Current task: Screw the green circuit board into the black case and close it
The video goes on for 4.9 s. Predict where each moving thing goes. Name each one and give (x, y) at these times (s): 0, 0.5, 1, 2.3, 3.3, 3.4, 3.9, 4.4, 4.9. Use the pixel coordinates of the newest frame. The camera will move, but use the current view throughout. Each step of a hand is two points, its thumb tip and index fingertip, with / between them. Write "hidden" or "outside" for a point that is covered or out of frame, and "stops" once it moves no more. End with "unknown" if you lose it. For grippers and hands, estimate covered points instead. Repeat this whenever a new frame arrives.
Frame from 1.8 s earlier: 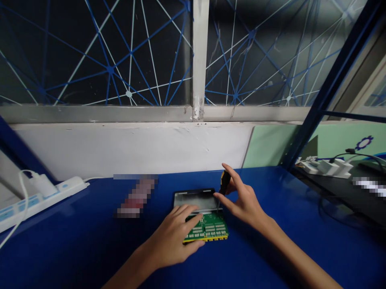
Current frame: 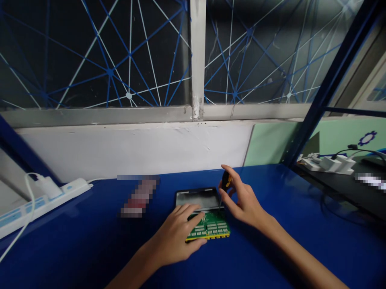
black and yellow screwdriver: (226, 183) (226, 185) (224, 184) (219, 185) (226, 180) (234, 173) (236, 175) (235, 175) (229, 180)
left hand: (202, 241)/(208, 217) (201, 240)/(207, 217) (201, 241)/(207, 217) (201, 239)/(208, 216) (201, 237)/(209, 216) (201, 237)/(209, 216) (203, 236)/(209, 215) (203, 238)/(208, 216) (210, 231)/(211, 230)
right hand: (223, 193)/(222, 167) (219, 194)/(223, 168) (221, 192)/(223, 167) (218, 194)/(215, 169) (220, 187)/(225, 164) (228, 180)/(234, 158) (231, 178)/(234, 161) (230, 179)/(233, 161) (222, 185)/(230, 163)

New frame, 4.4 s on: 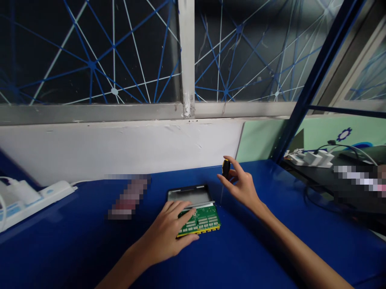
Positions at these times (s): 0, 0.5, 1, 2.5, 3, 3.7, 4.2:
black and yellow screwdriver: (226, 172) (219, 177) (215, 180) (185, 175) (184, 181) (181, 185) (179, 185)
left hand: (194, 235)/(199, 213) (201, 228)/(201, 227) (200, 226)/(199, 233) (179, 202)/(184, 201) (180, 205)/(185, 208) (179, 207)/(184, 210) (179, 206)/(182, 212)
right hand: (220, 176)/(223, 158) (212, 182)/(220, 160) (207, 188)/(216, 164) (178, 186)/(182, 161) (178, 191)/(180, 167) (176, 195)/(177, 170) (180, 200)/(177, 169)

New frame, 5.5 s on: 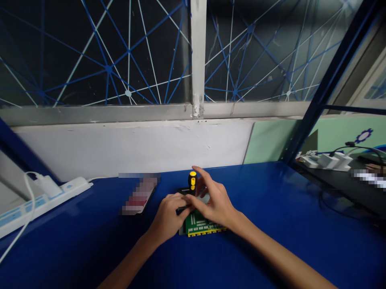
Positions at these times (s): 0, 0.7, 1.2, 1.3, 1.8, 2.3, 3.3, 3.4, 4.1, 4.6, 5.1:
right hand: (191, 198)/(193, 168) (191, 196)/(191, 169) (191, 197)/(191, 169) (192, 196)/(191, 169) (191, 198)/(191, 170) (190, 197)/(190, 173) (190, 200)/(189, 175) (192, 199)/(189, 175) (188, 201)/(188, 180) (188, 199)/(193, 200) (186, 198)/(196, 197)

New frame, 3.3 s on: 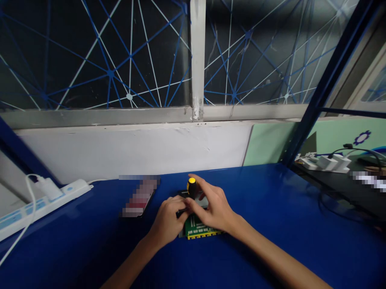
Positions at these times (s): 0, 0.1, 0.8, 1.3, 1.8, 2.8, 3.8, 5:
black and yellow screwdriver: (192, 189) (193, 189) (190, 191) (189, 190) (191, 189) (230, 186) (227, 181) (227, 181)
green circuit board on black case base: (198, 226) (198, 226) (198, 226) (198, 226) (198, 226) (206, 222) (206, 212) (199, 199)
left hand: (189, 208)/(192, 215) (189, 208)/(193, 215) (190, 207)/(192, 216) (191, 207)/(190, 220) (190, 208)/(193, 215) (188, 208)/(191, 214) (186, 199)/(192, 199) (180, 198)/(183, 191)
right hand: (190, 202)/(189, 177) (192, 201)/(189, 177) (188, 203)/(187, 182) (188, 201)/(193, 202) (186, 201)/(196, 199) (231, 190)/(230, 179) (220, 201)/(220, 206) (218, 195)/(215, 191)

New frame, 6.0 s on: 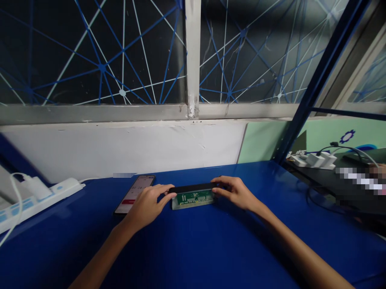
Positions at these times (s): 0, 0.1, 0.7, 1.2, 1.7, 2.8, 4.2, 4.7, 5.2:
green circuit board on black case base: (194, 195) (194, 195) (194, 194) (194, 194) (194, 195) (194, 193) (193, 194) (193, 197) (192, 205)
left hand: (174, 193)/(178, 187) (174, 193)/(177, 188) (173, 192)/(177, 186) (172, 190)/(176, 184) (173, 189)/(177, 182) (173, 191)/(177, 183) (174, 192)/(178, 185) (172, 202)/(176, 196) (173, 222)/(180, 200)
right hand: (213, 190)/(210, 185) (213, 190)/(210, 185) (215, 189)/(210, 183) (215, 189)/(211, 183) (214, 190)/(210, 186) (215, 188)/(211, 183) (215, 191)/(210, 185) (214, 200)/(213, 193) (219, 214)/(212, 206)

